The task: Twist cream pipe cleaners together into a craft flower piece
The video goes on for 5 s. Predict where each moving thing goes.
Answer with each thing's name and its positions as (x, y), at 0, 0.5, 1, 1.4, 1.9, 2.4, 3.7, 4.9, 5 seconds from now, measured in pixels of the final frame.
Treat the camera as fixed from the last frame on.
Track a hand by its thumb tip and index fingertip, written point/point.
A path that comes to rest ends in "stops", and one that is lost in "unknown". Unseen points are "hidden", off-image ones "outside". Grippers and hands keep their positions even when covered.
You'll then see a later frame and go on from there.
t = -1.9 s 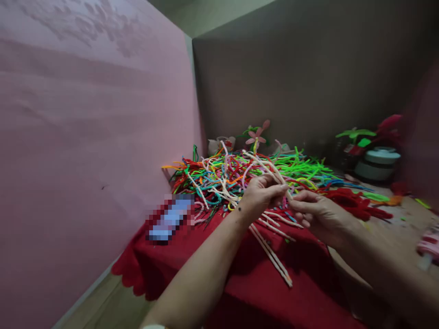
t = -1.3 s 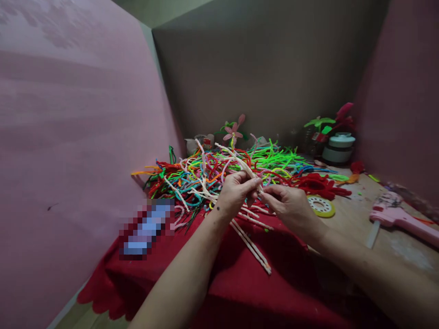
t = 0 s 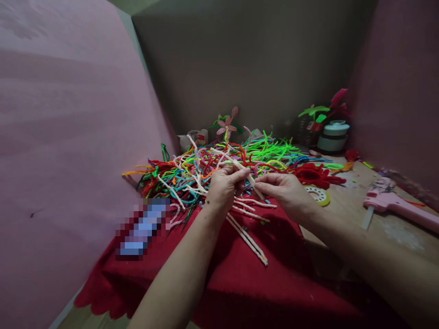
cream pipe cleaner piece: (250, 177) (252, 179) (257, 176) (257, 183) (255, 181) (254, 179) (253, 182) (256, 183) (257, 184)
left hand: (252, 170)/(246, 174) (256, 172)/(254, 178) (260, 179)/(264, 181) (258, 185)/(259, 190) (256, 185)/(254, 190) (261, 182)/(257, 183) (251, 177)/(248, 182) (256, 174)/(255, 173) (258, 175)/(258, 178)
right hand: (255, 185)/(255, 190) (255, 184)/(258, 190) (260, 182)/(267, 188) (259, 186)/(264, 192) (264, 187)/(260, 193) (261, 183)/(261, 189) (256, 184)/(253, 192) (253, 187)/(254, 195) (252, 186)/(255, 195)

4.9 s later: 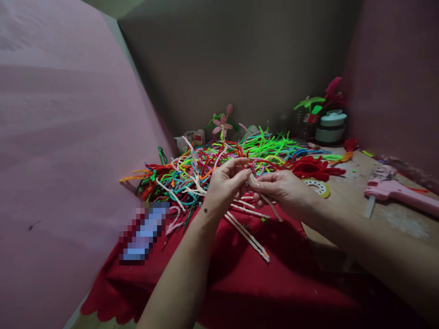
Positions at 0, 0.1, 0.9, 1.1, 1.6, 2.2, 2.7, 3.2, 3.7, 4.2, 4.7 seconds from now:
cream pipe cleaner piece: (252, 180) (254, 181) (249, 178) (248, 177) (249, 181) (249, 183) (255, 177) (258, 176) (266, 176) stops
left hand: (252, 172)/(251, 171) (254, 172)/(255, 175) (248, 167)/(245, 177) (246, 165)/(244, 174) (248, 167)/(241, 178) (250, 169)/(244, 182) (254, 171)/(252, 177) (258, 186)/(256, 192) (260, 188)/(261, 190) (242, 177)/(238, 187) (259, 184)/(257, 188)
right hand: (249, 185)/(251, 192) (248, 184)/(252, 193) (252, 180)/(252, 187) (254, 183)/(252, 181) (251, 181)/(247, 186) (247, 186)/(252, 197) (255, 180)/(256, 183) (254, 181)/(256, 182) (255, 178)/(262, 182) (256, 178)/(263, 181) (255, 182)/(261, 184)

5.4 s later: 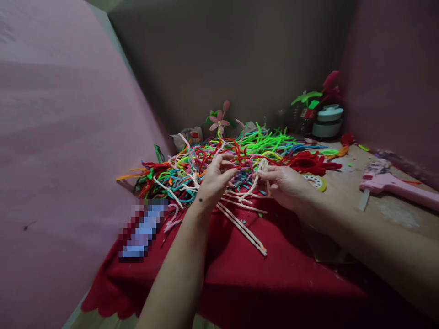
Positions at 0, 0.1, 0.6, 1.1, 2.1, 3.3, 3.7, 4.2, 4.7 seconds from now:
left hand: (240, 167)/(233, 166) (254, 173)/(248, 175) (262, 184)/(259, 190) (255, 174)/(252, 182) (257, 183)/(256, 182) (244, 164)/(252, 164) (255, 178)/(257, 179) (257, 182)/(259, 181) (262, 188)/(259, 188)
right hand: (255, 174)/(259, 174) (254, 174)/(258, 172) (255, 171)/(254, 173) (255, 169)/(257, 170) (260, 183)/(256, 179) (260, 173)/(258, 168) (258, 174)/(260, 176) (259, 179)/(268, 185) (258, 180)/(264, 187)

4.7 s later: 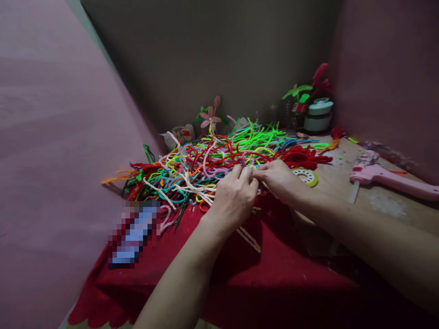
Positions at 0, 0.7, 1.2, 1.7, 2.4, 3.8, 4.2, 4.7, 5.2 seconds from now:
cream pipe cleaner piece: (252, 171) (251, 167) (249, 170) (250, 167) (251, 168) (243, 163) (244, 164) stops
left hand: (255, 185)/(252, 186) (251, 176)/(242, 181) (250, 180)/(245, 185) (248, 182)/(250, 176) (251, 192)/(250, 189) (243, 176)/(239, 175) (244, 176)/(241, 177) (244, 177)/(242, 177) (246, 175)/(243, 180)
right hand: (250, 177)/(257, 184) (248, 173)/(252, 178) (249, 176)/(257, 182) (249, 171)/(253, 173) (251, 164)/(252, 168) (251, 159)/(255, 161) (250, 161)/(254, 165) (250, 164)/(254, 166) (247, 171)/(251, 175)

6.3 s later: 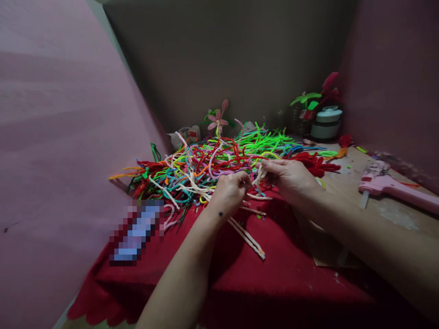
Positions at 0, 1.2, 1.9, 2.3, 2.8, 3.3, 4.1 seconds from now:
cream pipe cleaner piece: (261, 173) (252, 169) (248, 178) (247, 177) (251, 178) (249, 170) (251, 175)
left hand: (248, 186)/(253, 189) (247, 169)/(243, 169) (250, 177)/(248, 178) (251, 177)/(250, 180) (251, 173)/(250, 180) (257, 174)/(248, 176) (256, 173)/(255, 178)
right hand: (259, 161)/(262, 171) (249, 173)/(251, 189) (242, 187)/(249, 200) (241, 188)/(250, 201) (248, 186)/(253, 195) (251, 176)/(256, 179) (247, 177)/(258, 188)

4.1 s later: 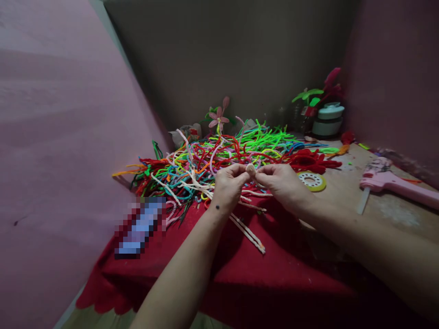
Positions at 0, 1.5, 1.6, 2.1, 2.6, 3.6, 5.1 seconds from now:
cream pipe cleaner piece: (251, 171) (248, 178) (248, 178) (249, 176) (253, 175) (259, 168) (261, 165)
left hand: (256, 169)/(255, 175) (256, 173)/(248, 177) (257, 174)/(248, 176) (255, 171)/(250, 176) (260, 174)/(255, 179) (251, 177)/(250, 180) (253, 177)/(244, 189)
right hand: (248, 173)/(258, 184) (245, 186)/(252, 192) (246, 187)/(253, 191) (248, 184)/(254, 187) (249, 190)/(254, 189) (250, 172)/(263, 180) (254, 167)/(262, 176)

